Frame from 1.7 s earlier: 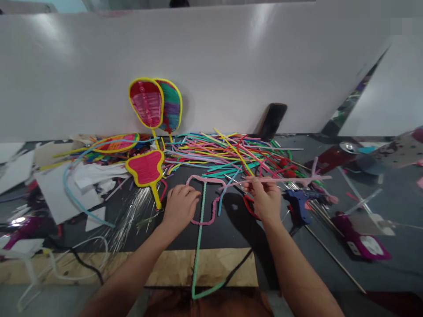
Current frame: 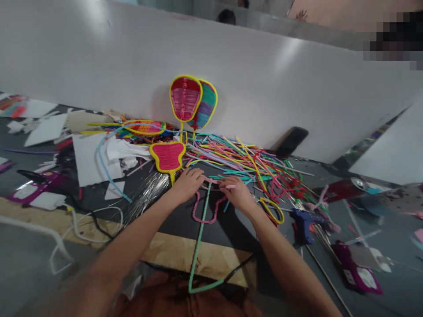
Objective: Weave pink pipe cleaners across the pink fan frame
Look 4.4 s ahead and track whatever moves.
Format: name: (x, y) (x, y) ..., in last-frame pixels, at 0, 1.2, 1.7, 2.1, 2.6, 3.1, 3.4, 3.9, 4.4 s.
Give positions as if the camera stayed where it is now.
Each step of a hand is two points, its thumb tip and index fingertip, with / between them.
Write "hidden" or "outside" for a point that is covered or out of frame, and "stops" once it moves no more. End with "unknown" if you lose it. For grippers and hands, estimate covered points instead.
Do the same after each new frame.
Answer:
pink fan frame with green handle: (207, 202) (204, 201) (204, 201) (204, 200) (206, 205) (208, 204) (207, 204) (205, 205) (205, 211)
light pink pipe cleaner: (217, 183) (209, 185) (209, 180) (212, 181) (218, 190) (220, 196) (220, 195) (218, 195) (213, 188)
left hand: (196, 181)/(204, 179) (190, 175)/(188, 177) (197, 176)/(199, 176) (201, 182)/(205, 180) (204, 185)/(208, 185) (205, 184)/(209, 184) (204, 184)/(208, 184) (203, 185)/(208, 185) (202, 189)/(206, 190)
right hand: (222, 188)/(219, 190) (235, 200)/(232, 196) (221, 184)/(220, 180) (219, 183)/(216, 185) (227, 196)/(225, 196) (238, 284)/(231, 278) (241, 304)/(244, 307) (236, 220)/(233, 212) (230, 191)/(228, 188)

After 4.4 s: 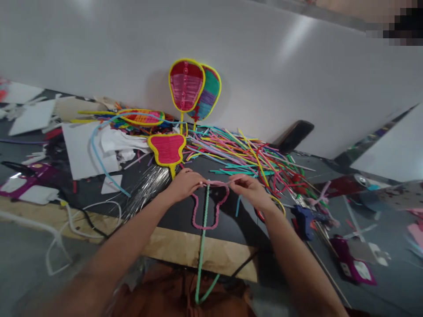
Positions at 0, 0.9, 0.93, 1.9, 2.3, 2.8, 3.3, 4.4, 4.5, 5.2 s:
pink fan frame with green handle: (206, 206) (206, 204) (206, 203) (206, 201) (206, 200) (203, 199) (203, 199) (202, 200) stops
light pink pipe cleaner: (215, 182) (209, 182) (209, 182) (210, 183) (210, 181) (208, 180) (209, 181) (206, 180) stops
left hand: (203, 184)/(207, 184) (200, 185)/(206, 185) (199, 185)/(206, 185) (196, 187)/(206, 189) (206, 191)/(201, 188) (197, 183)/(195, 187) (189, 180)/(187, 179) (196, 181)/(200, 177) stops
right hand: (233, 186)/(230, 182) (219, 181)/(216, 183) (219, 180)/(216, 183) (215, 185)/(213, 186) (218, 182)/(217, 186) (216, 183)/(215, 185) (216, 182)/(214, 184) (213, 181)/(212, 183) (213, 182)/(211, 183) (206, 178)/(206, 180)

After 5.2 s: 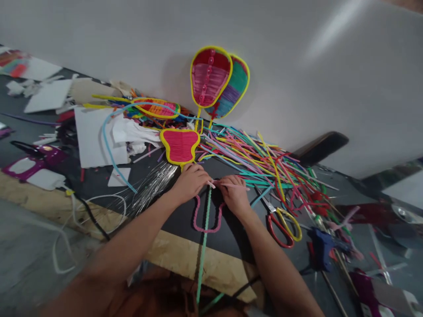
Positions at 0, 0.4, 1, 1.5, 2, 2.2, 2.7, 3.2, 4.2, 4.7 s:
light pink pipe cleaner: (215, 185) (216, 181) (214, 182) (215, 180) (215, 178) (216, 176) (217, 171) (215, 172) (215, 176) (214, 177)
red and yellow handled scissors: (280, 221) (280, 221) (280, 221) (280, 221) (280, 221) (280, 221) (280, 221) (280, 221) (285, 217) (323, 244)
right hand: (218, 183)/(217, 184) (216, 183)/(214, 182) (216, 183)/(216, 185) (215, 183)/(214, 184) (214, 184)/(213, 183) (213, 183)/(213, 181) (214, 176)/(213, 174) (216, 178)/(213, 176) (291, 226)/(283, 205) unknown

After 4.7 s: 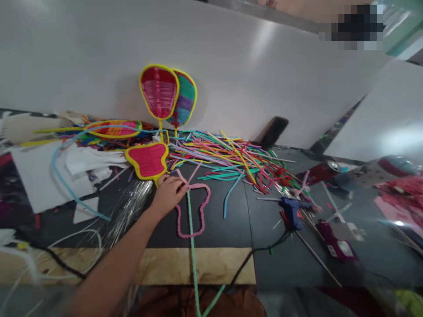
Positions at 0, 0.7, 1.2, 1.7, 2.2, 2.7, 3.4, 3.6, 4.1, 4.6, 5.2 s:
red and yellow handled scissors: (282, 210) (357, 242) hidden hidden hidden hidden hidden hidden hidden hidden hidden

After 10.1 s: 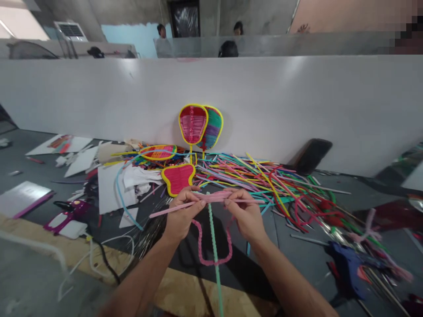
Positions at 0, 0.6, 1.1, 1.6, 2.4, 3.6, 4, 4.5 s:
pink fan frame with green handle: (213, 229) (210, 228) (207, 225) (206, 225) (205, 223) (221, 234) stops
light pink pipe cleaner: (211, 199) (211, 198) (207, 197) (206, 197) (202, 195) (206, 202) (206, 203) (208, 206)
left hand: (204, 202)/(197, 204) (204, 201)/(196, 187) (200, 200)/(192, 193) (199, 199)/(190, 193) (197, 198)/(189, 192) (200, 199)/(199, 200) stops
right hand: (225, 200)/(229, 202) (225, 200)/(231, 192) (227, 196)/(227, 193) (230, 193)/(228, 196) (233, 196)/(233, 207) (224, 210)/(220, 204) (223, 211)/(219, 205) (221, 212)/(217, 207)

